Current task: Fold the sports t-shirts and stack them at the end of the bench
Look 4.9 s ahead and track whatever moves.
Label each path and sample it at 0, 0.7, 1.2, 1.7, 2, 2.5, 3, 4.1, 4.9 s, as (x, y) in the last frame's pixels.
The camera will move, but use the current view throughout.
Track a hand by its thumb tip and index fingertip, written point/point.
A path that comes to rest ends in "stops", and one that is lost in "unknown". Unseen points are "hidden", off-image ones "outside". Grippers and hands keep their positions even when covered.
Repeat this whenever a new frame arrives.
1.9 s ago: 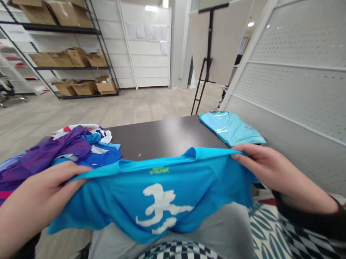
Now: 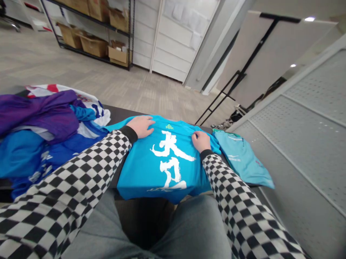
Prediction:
bundle of purple, blue and red-checked jerseys: (46, 129) (46, 129) (46, 129) (46, 129) (46, 129) (46, 129) (0, 136) outside outside
left hand: (154, 130)/(154, 123) (153, 128)/(148, 119) (154, 129)/(148, 118) (134, 115)/(130, 114) (123, 114)/(121, 114) (115, 120)/(114, 118) (93, 127)/(69, 104) unknown
right hand: (194, 134)/(192, 133) (186, 129)/(189, 125) (182, 128)/(188, 124) (177, 127)/(183, 122) stops

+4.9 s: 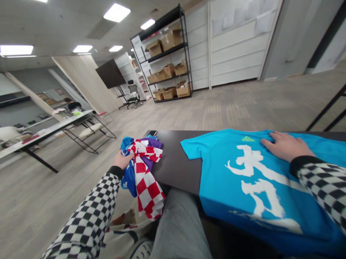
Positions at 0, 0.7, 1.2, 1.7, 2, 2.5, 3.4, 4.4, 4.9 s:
bundle of purple, blue and red-checked jerseys: (141, 167) (147, 162) (151, 158) stops
black smartphone: (152, 134) hidden hidden hidden hidden (153, 131) (147, 115) (195, 139) (198, 140)
right hand: (261, 137)/(269, 133) (262, 137)/(269, 133) (261, 137)/(268, 133) (265, 140)/(268, 133) (263, 139)/(269, 134) (264, 138)/(272, 133) (265, 138)/(270, 134) (197, 139)/(194, 134) (196, 143)/(195, 138)

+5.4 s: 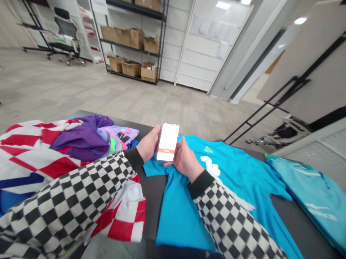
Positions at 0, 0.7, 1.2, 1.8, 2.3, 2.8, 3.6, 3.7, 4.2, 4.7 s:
right hand: (179, 137)/(164, 140) (176, 138)/(173, 138) (176, 138)/(173, 138) (173, 143)/(171, 139) (172, 145)/(170, 141) stops

